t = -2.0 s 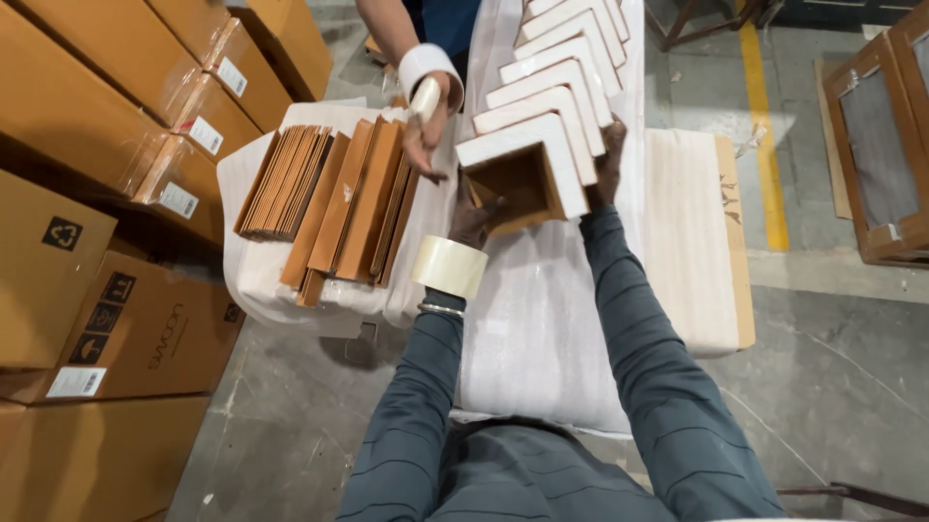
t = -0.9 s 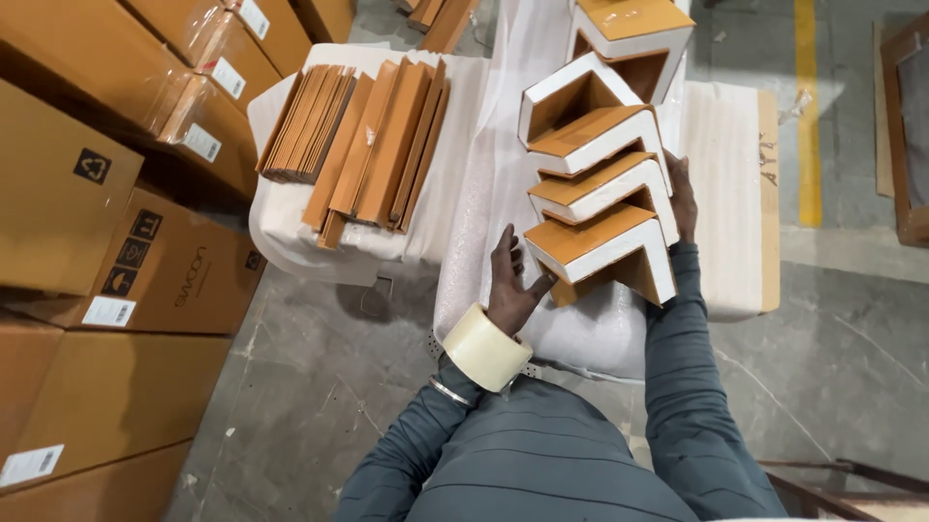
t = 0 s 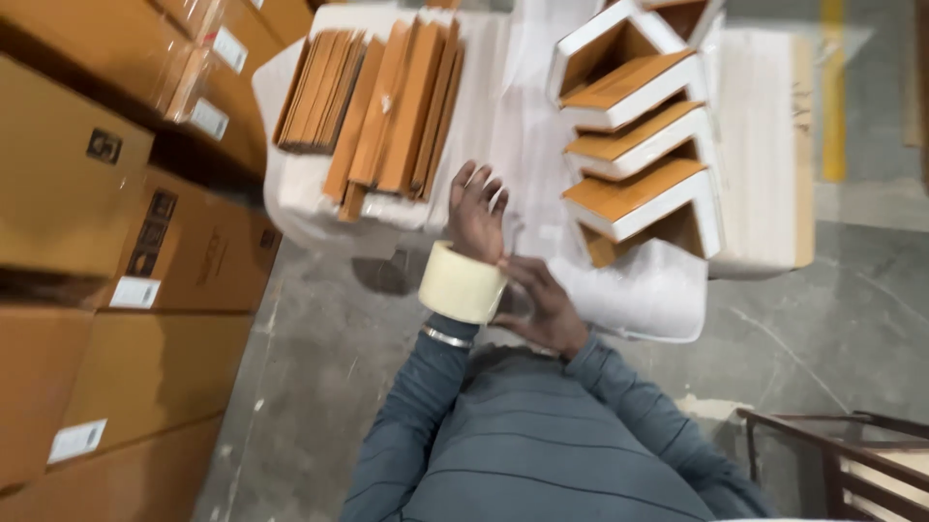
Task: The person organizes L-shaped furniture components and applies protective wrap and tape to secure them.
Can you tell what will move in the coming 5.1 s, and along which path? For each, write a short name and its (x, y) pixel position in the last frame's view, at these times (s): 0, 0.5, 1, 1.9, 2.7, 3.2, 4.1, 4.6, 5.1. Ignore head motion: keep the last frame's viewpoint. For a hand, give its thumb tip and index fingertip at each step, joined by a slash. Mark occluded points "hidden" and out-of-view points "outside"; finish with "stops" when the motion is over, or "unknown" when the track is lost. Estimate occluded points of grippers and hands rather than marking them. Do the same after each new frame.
roll of clear packing tape: (462, 284) (462, 256) (473, 273) (491, 280) (502, 297) (497, 306) (535, 301) (470, 276) (470, 281)
left hand: (478, 179)/(473, 163) (481, 270)/(483, 246) (441, 285)/(434, 268) (492, 287)/(488, 280) (508, 315)/(505, 282) (485, 315)/(490, 303) (421, 264)/(428, 268) (468, 272)/(494, 268) (469, 281)/(475, 253)
right hand: (490, 325)/(500, 264) (473, 302)/(492, 241) (472, 306)/(505, 240) (485, 326)/(495, 271) (507, 307)/(500, 301) (495, 308)/(483, 293) (538, 322)/(512, 269) (441, 287)/(436, 253) (443, 283)/(437, 253)

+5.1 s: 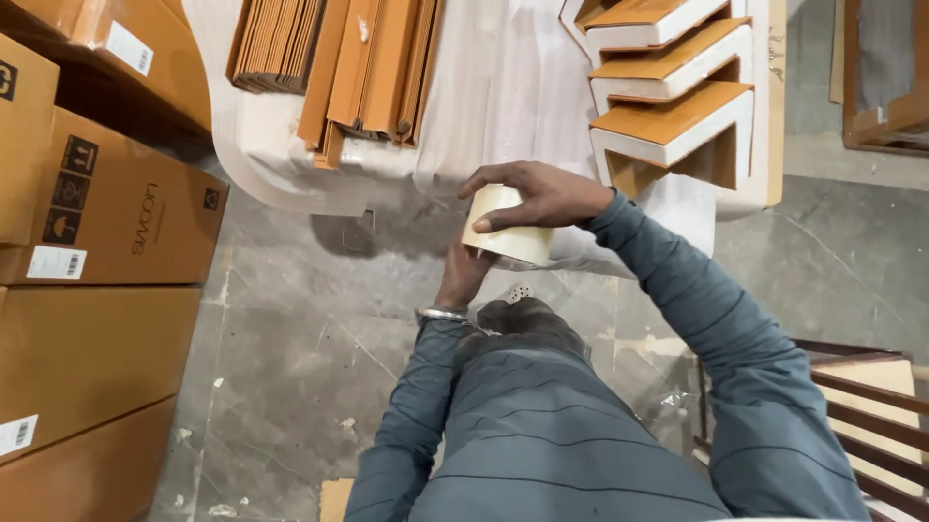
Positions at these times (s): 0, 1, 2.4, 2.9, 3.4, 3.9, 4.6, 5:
roll of clear packing tape: (508, 225) (364, 194) (537, 195) (642, 221) (782, 238) (779, 225) (836, 198) (852, 187)
foam-lined cardboard corner protector: (671, 138) (507, 190) (536, 242) (529, 211) (617, 207) stops
foam-lined cardboard corner protector: (669, 68) (669, 68) (669, 68) (669, 68) (669, 70) (628, 121) (715, 316) (714, 195)
left hand: (485, 233)/(484, 203) (360, 214)/(366, 208) (511, 213)/(487, 169) (529, 266)/(481, 172) (716, 15)/outside (643, 127)/(562, 168) (694, 339)/(640, 304) (671, 207)/(637, 174)
right hand: (481, 228)/(466, 198) (558, 198)/(565, 195) (579, 235)/(563, 195) (656, 250)/(599, 206) (784, 260)/(754, 241) (788, 247)/(755, 230) (837, 206)/(807, 195) (847, 198)/(816, 185)

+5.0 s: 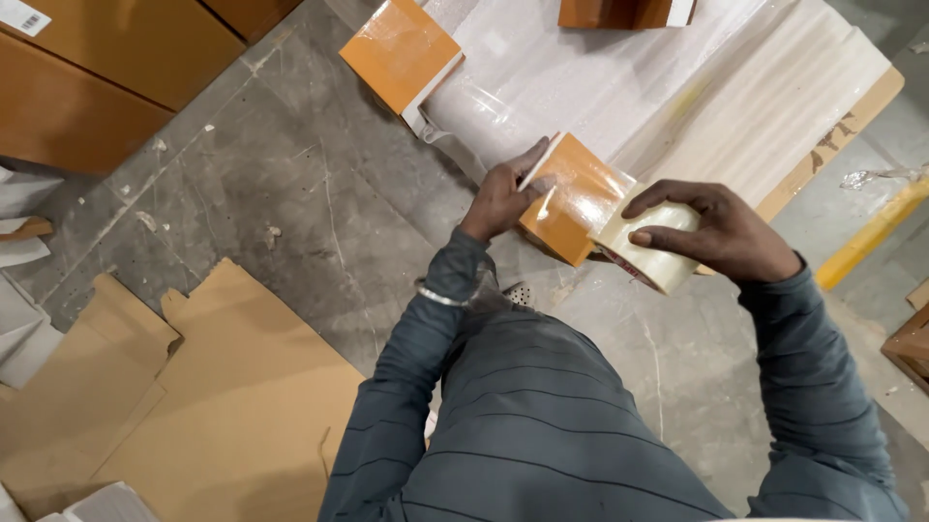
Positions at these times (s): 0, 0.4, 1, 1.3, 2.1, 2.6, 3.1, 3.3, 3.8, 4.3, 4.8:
roll of clear packing tape: (649, 239) (617, 244) (609, 250) (602, 261) (620, 257) (621, 257) (621, 258) (629, 255) (623, 263) (629, 259) (590, 262)
foam-lined cardboard corner protector: (575, 197) (549, 197) (543, 188) (546, 191) (562, 204) stops
foam-lined cardboard corner protector: (626, 13) (626, 13) (626, 13) (626, 13) (437, 69) (330, 101) (502, 232) (526, 246) (532, 258) (540, 250) hidden
left hand: (542, 187)/(541, 142) (477, 187)/(476, 182) (544, 250)/(511, 201) (549, 247)/(513, 200) unknown
right hand: (633, 240)/(629, 222) (618, 246)/(618, 230) (605, 256)/(606, 240) (598, 254)/(600, 245) (608, 246)/(608, 241) (610, 248)/(610, 244) (609, 248)/(609, 244) (616, 247)/(616, 242) (614, 254)/(614, 247) (622, 261)/(628, 242) (583, 285)/(610, 249)

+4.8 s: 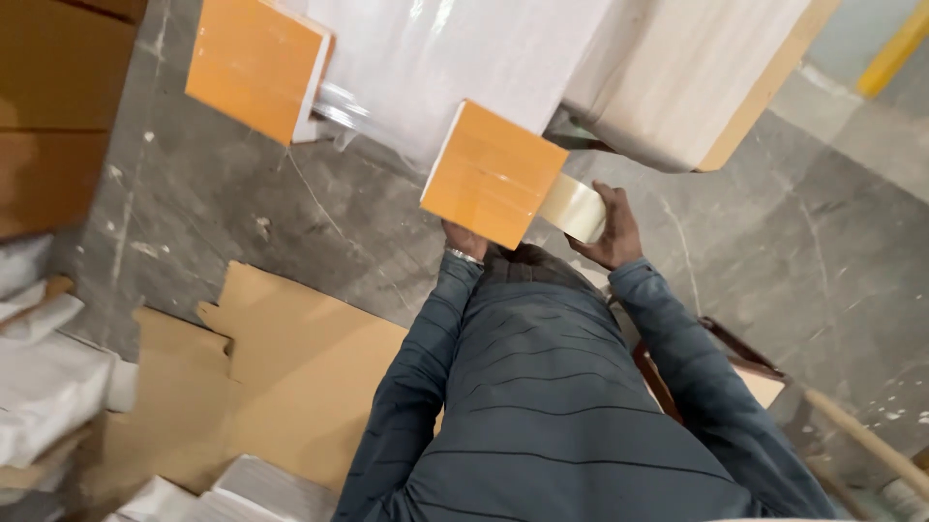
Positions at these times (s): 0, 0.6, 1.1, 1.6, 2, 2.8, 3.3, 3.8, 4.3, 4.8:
roll of clear packing tape: (572, 207) hidden hidden outside (314, 42) (334, 88) (367, 70) (355, 46) (330, 21) outside
foam-lined cardboard corner protector: hidden hidden outside outside outside (354, 69) (343, 61) (340, 57) (307, 4) (307, 4)
left hand: (452, 203)/(470, 190) (447, 152)/(467, 133) (332, 59)/(353, 35) outside (308, 13)/outside (327, 89)/(335, 87) (349, 84)/(354, 82) (340, 55)/(348, 51) (350, 51)/(359, 49) (292, 29)/(304, 5)
right hand: (570, 232)/(592, 190) (533, 176)/(553, 142) (600, 129)/(621, 118) (743, 3)/(736, 31) outside (353, 52)/(334, 57) (367, 41)/(334, 61) (370, 47)/(338, 62) outside outside

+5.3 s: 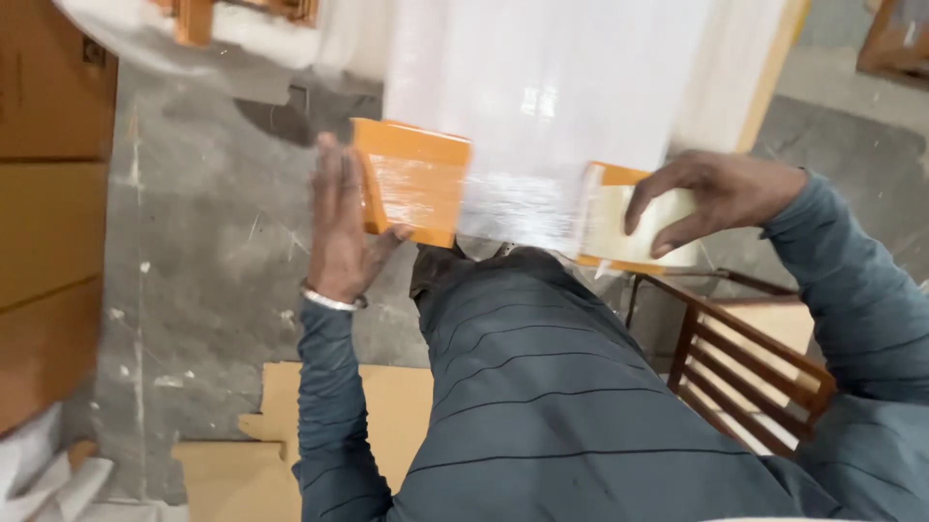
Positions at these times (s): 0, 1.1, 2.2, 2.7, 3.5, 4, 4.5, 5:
roll of clear packing tape: (639, 225) (618, 229) hidden (668, 221) (700, 140) (693, 123) (686, 143) (689, 136)
left hand: (415, 230)/(349, 146) (658, 186)/(649, 182) (676, 250)/(690, 205) (479, 135)/(437, 69) (318, 95)/(332, 70) (354, 99)/(379, 97) (390, 116)/(412, 116) (394, 105)/(403, 109)
right hand: (660, 258)/(630, 231) (629, 198)/(625, 187) (608, 203)/(614, 186) (670, 212)/(680, 205) (641, 145)/(659, 133) (633, 126)/(652, 114) (633, 140)/(655, 129) (642, 127)/(665, 114)

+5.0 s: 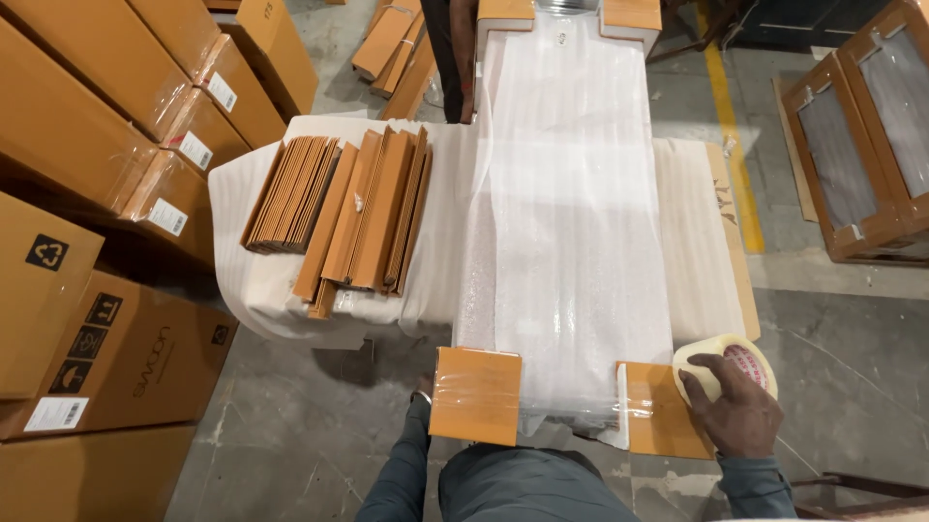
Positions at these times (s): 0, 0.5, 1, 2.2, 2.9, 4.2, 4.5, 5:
left hand: (453, 365)/(460, 365) (424, 371)/(454, 364) (471, 380)/(420, 334) (460, 373)/(432, 332) stops

